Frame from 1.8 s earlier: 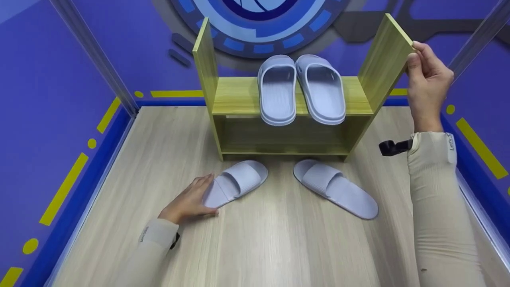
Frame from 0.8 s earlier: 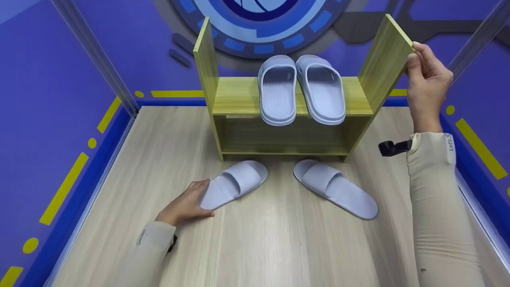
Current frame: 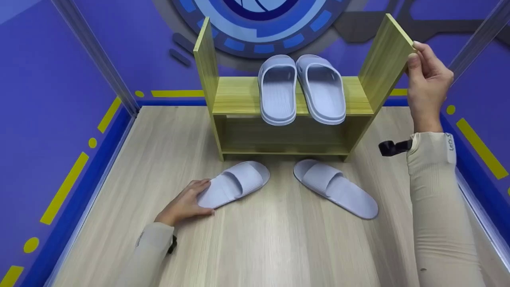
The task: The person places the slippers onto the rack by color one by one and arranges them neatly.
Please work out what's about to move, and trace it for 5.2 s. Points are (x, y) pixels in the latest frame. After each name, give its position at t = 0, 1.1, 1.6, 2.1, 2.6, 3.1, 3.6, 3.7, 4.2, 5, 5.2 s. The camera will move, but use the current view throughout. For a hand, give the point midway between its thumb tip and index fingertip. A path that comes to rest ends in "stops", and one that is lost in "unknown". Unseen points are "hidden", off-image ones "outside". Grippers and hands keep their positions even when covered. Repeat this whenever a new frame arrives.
light lavender slide slipper: (234, 184) (240, 180) (244, 173) (248, 167) (253, 164) (258, 160) (261, 158) stops
left hand: (216, 199) (220, 196) (224, 189) (230, 183) (237, 181) (243, 178) (248, 176) (249, 175) (248, 176) (250, 179) (252, 177)

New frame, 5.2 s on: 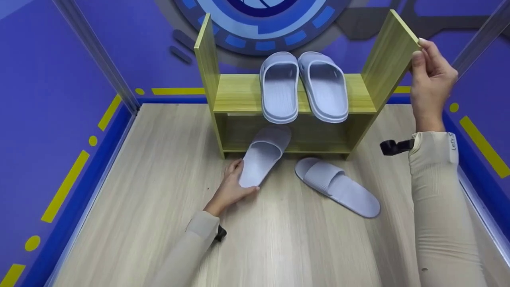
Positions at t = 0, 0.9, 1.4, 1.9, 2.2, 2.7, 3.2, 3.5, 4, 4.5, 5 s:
light lavender slide slipper: (265, 155) (267, 153) (269, 150) (272, 148) (272, 147) (274, 146) (274, 143) stops
left hand: (253, 176) (258, 175) (263, 172) (268, 168) (269, 168) (271, 166) (273, 162) (274, 160) stops

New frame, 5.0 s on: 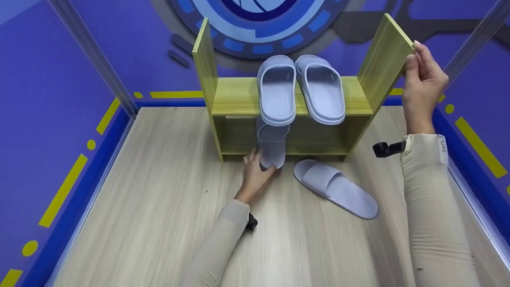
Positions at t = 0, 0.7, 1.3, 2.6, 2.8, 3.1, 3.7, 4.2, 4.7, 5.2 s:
light lavender slide slipper: (335, 188) (335, 188) (335, 188) (335, 188) (335, 188) (336, 187) (336, 188) (334, 187) (334, 183) (334, 176)
left hand: (271, 159) (257, 140) (213, 104) (199, 53) stops
right hand: (412, 54) (395, 96) (366, 156) (358, 201) (358, 203) (357, 202) (359, 201) (359, 200) (360, 197) (360, 192)

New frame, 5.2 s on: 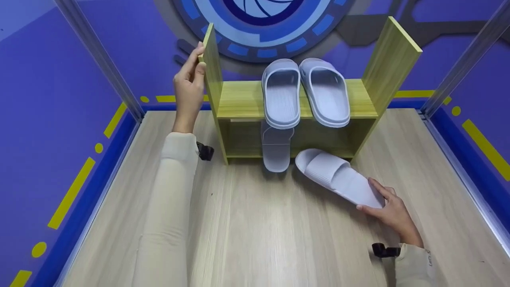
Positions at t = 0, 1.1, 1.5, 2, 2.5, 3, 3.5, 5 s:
light lavender slide slipper: (339, 179) (332, 170) (329, 166) (327, 160) (325, 155) (320, 150) (316, 150) (311, 145)
right hand: (366, 195) (354, 192) (348, 189) (342, 183) (337, 177) (331, 171) (324, 172) (313, 162)

